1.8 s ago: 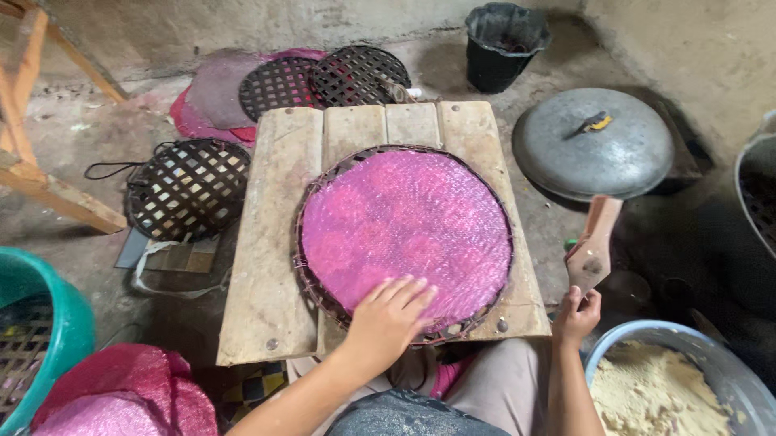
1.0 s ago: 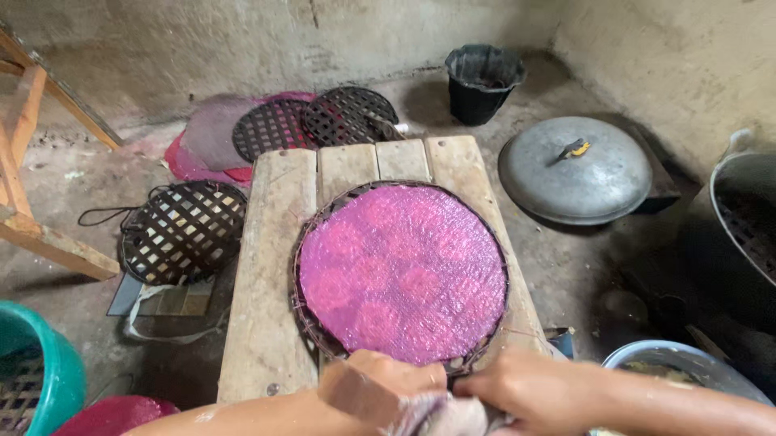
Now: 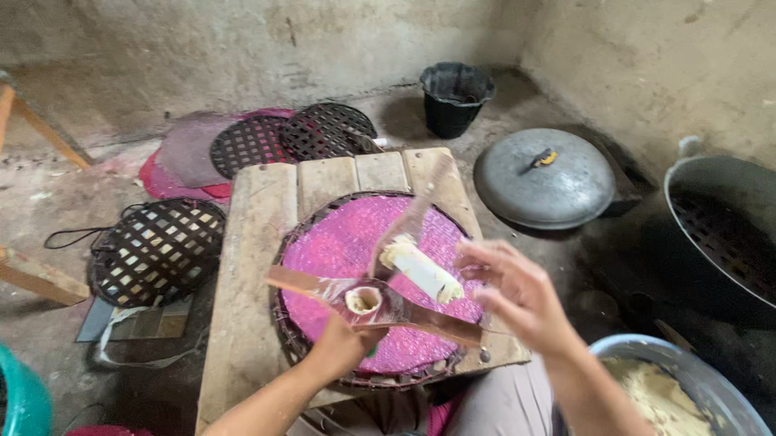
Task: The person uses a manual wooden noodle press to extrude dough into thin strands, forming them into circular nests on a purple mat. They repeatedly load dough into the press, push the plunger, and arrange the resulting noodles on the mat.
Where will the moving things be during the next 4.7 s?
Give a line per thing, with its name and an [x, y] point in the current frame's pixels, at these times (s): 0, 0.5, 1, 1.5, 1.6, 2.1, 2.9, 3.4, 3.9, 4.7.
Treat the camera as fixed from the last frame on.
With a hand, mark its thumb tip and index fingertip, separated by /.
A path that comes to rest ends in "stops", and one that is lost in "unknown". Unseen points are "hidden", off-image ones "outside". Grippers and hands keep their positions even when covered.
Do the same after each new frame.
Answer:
wooden noodle press barrel with handles: [366, 304] [395, 297] [350, 304] [536, 375] [576, 378] [614, 386] [631, 389] [605, 369] [614, 373] [602, 336]
wooden press plunger with white piston: [398, 248] [404, 234] [379, 234] [596, 336] [634, 341] [664, 350] [705, 383] [658, 354] [681, 359] [633, 302]
thin wooden dough stick: hidden outside hidden hidden hidden hidden outside outside outside [679, 435]
left hand: [386, 325]/[387, 312] [420, 296]/[389, 257] [382, 322]/[391, 316] [553, 401]/[554, 382] [598, 401]/[597, 385] [636, 409]/[636, 374] [649, 425]/[669, 361] [617, 400]/[626, 353] [629, 400]/[647, 341] [606, 352]/[605, 304]
right hand: [474, 288]/[465, 248] [439, 312]/[427, 295] [637, 380]/[637, 359] outside outside [602, 386]/[605, 384] outside outside outside outside

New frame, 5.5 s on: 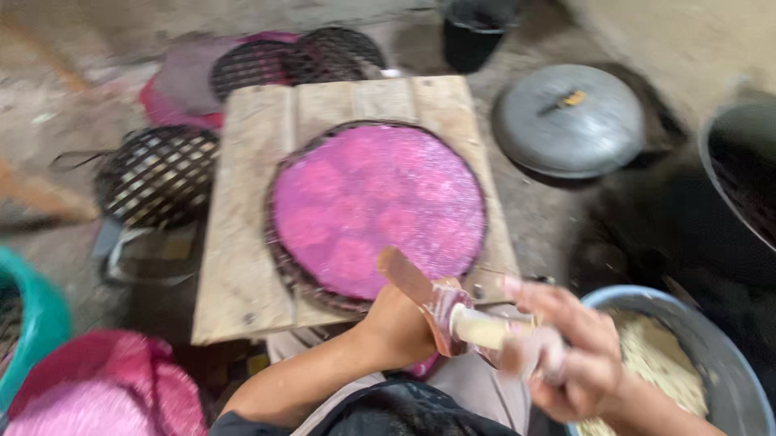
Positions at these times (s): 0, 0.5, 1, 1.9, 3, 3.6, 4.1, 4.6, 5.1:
wooden noodle press barrel with handles: [446, 315] [378, 246] [369, 254] [356, 233] [405, 169] [428, 178] [354, 234] [325, 217] [320, 215]
wooden press plunger with white piston: [527, 348] [437, 224] [405, 214] [374, 197] [446, 151] [475, 164] [382, 200] [338, 189] [336, 186]
thin wooden dough stick: [608, 372] [570, 365] stops
left hand: [462, 342]/[459, 311] [402, 268]/[404, 233] [225, 183]/[283, 137] [227, 172]/[260, 166] [294, 235]/[287, 206] [289, 255]/[282, 230] [206, 174]/[269, 136] [195, 170]/[233, 167] [194, 171]/[234, 166]
right hand: [533, 360]/[542, 341] [491, 253]/[446, 247] [455, 222]/[441, 274] [412, 207]/[444, 254] [480, 179]/[457, 182] [511, 194]/[470, 191] [430, 205]/[433, 248] [368, 194]/[410, 234] [362, 190]/[408, 228]

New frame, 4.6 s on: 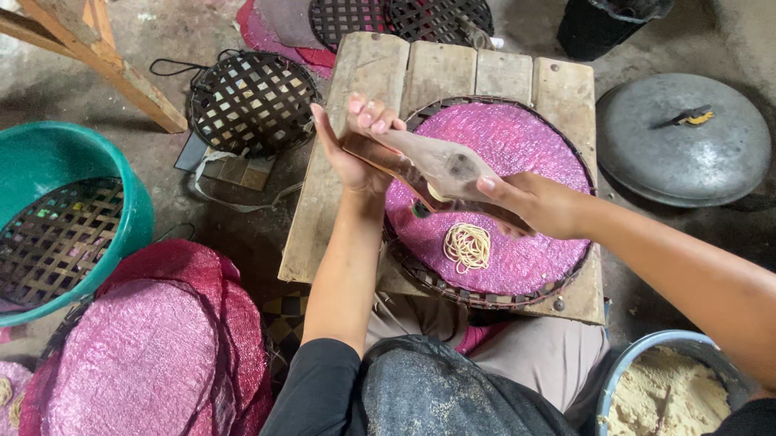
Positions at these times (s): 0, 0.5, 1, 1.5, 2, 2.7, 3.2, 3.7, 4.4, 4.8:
wooden noodle press barrel with handles: [429, 191] [424, 187] [442, 171] [518, 138] [624, 187] [643, 219] outside [494, 213] [446, 187] [442, 187]
wooden press plunger with white piston: [451, 166] [449, 162] [465, 146] [562, 137] [683, 206] [711, 242] outside [533, 195] [467, 163] [462, 166]
small clump of noodle strands: hidden [421, 208] [421, 208] [427, 207] [429, 208] [415, 185] [713, 325] hidden hidden hidden
left hand: [313, 111]/[353, 117] [311, 112]/[350, 116] [360, 108]/[412, 123] [434, 229]/[427, 166] [433, 215]/[430, 191] [411, 182]/[423, 162] [650, 310]/[671, 245] [394, 103]/[487, 83] [348, 123]/[378, 131] [342, 122]/[371, 131]
right hand: [483, 180]/[508, 229] [480, 174]/[508, 223] [499, 162]/[495, 187] [596, 179]/[544, 185] [689, 260]/[595, 235] [699, 298]/[604, 263] outside/[772, 378] [570, 222]/[548, 258] [490, 174]/[512, 203] [493, 176]/[505, 194]

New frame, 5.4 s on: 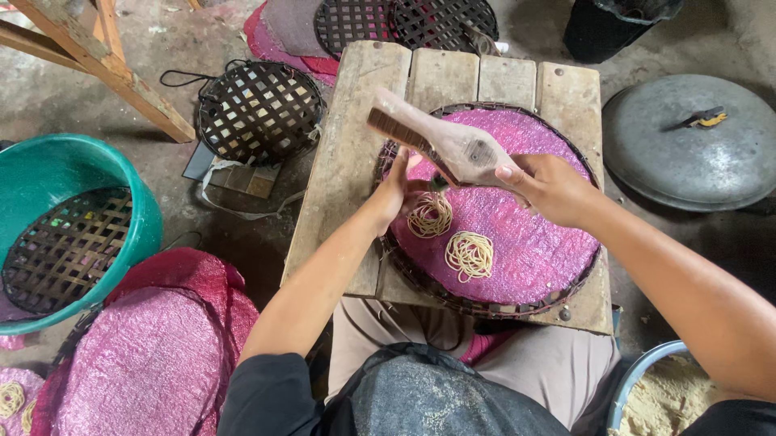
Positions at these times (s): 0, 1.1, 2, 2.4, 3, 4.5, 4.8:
wooden noodle press barrel with handles: [443, 170] [551, 403] [693, 344] [675, 330] [648, 353] [705, 365] [691, 381]
wooden press plunger with white piston: [470, 153] outside outside [771, 318] [734, 340] outside [773, 414]
left hand: [402, 152]/[419, 161] [521, 395]/[563, 396] [705, 364]/[713, 343] [690, 341]/[712, 305] [675, 376]/[686, 346] [713, 400]/[747, 372] [690, 410]/[720, 383]
right hand: [496, 169]/[503, 182] outside outside [708, 395]/[718, 354] outside outside outside

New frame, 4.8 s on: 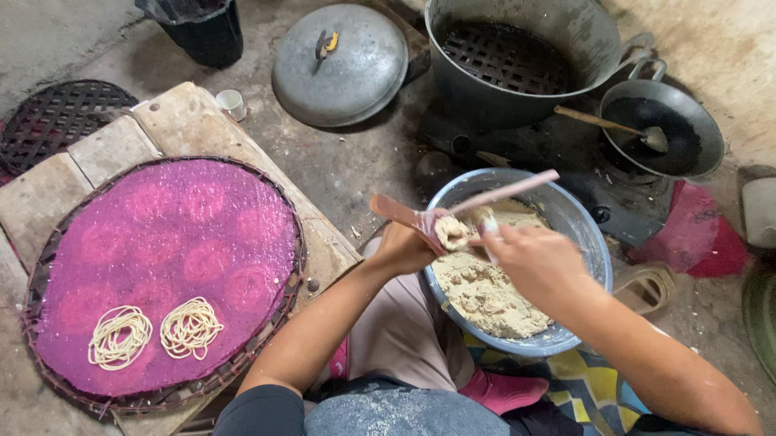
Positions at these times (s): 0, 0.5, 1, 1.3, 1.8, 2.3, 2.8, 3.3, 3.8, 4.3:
wooden noodle press barrel with handles: [436, 230] [423, 195] [422, 203] [429, 235] [424, 228] [445, 202] [380, 188] [249, 343] [199, 365] [359, 212]
wooden press plunger with white piston: [479, 205] [456, 153] [447, 156] [472, 198] [473, 190] [467, 144] [420, 130] [334, 288] [285, 300] [410, 208]
round woven tray with purple mat: [164, 280] [164, 280] [164, 280] [164, 280] [164, 280] [164, 280] [164, 280] [164, 280] [164, 280] [230, 254]
thin wooden dough stick: [497, 242] [467, 264] [497, 244] [499, 245] [519, 243] [491, 229] hidden hidden hidden hidden
left hand: [450, 248]/[449, 214] [434, 194]/[422, 160] [429, 204]/[409, 155] [445, 250]/[441, 202] [433, 244]/[434, 195] [445, 213]/[424, 149] [400, 214]/[404, 208] [289, 354]/[282, 320] [226, 383]/[223, 343] [87, 239]/[76, 236]
right hand: [501, 251]/[492, 232] [471, 283]/[469, 258] [508, 262]/[500, 251] [474, 257]/[476, 243] [498, 250]/[484, 232] [496, 252]/[492, 222] [503, 256]/[522, 225] [324, 292]/[311, 252] [308, 305]/[276, 249] [389, 299]/[367, 261]

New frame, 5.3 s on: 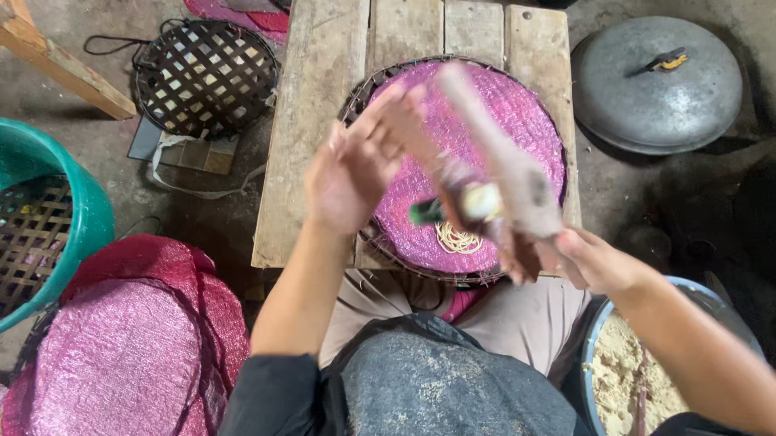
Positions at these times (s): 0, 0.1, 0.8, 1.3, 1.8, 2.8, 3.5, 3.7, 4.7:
wooden noodle press barrel with handles: [463, 200] [440, 230] [434, 185] [435, 170] [431, 156] [399, 130] [413, 101] [420, 100] [405, 76]
wooden press plunger with white piston: [527, 191] [502, 205] [467, 152] [469, 138] [474, 135] [425, 102] [440, 70] [446, 75] [431, 47]
left hand: [335, 124]/[399, 90] [320, 124]/[412, 82] [321, 98]/[354, 100] [320, 87]/[357, 88] [377, 126]/[406, 134] [271, 47]/[317, 61] [290, 11]/[339, 11] [350, 46]/[400, 63] outside/[341, 0]
right hand: [573, 242]/[513, 249] [532, 225]/[497, 245] [500, 171]/[531, 224] [499, 162]/[532, 205] [506, 159]/[497, 177] [460, 116]/[482, 172] [471, 89]/[492, 128] [478, 88]/[477, 110] [460, 69]/[465, 95]

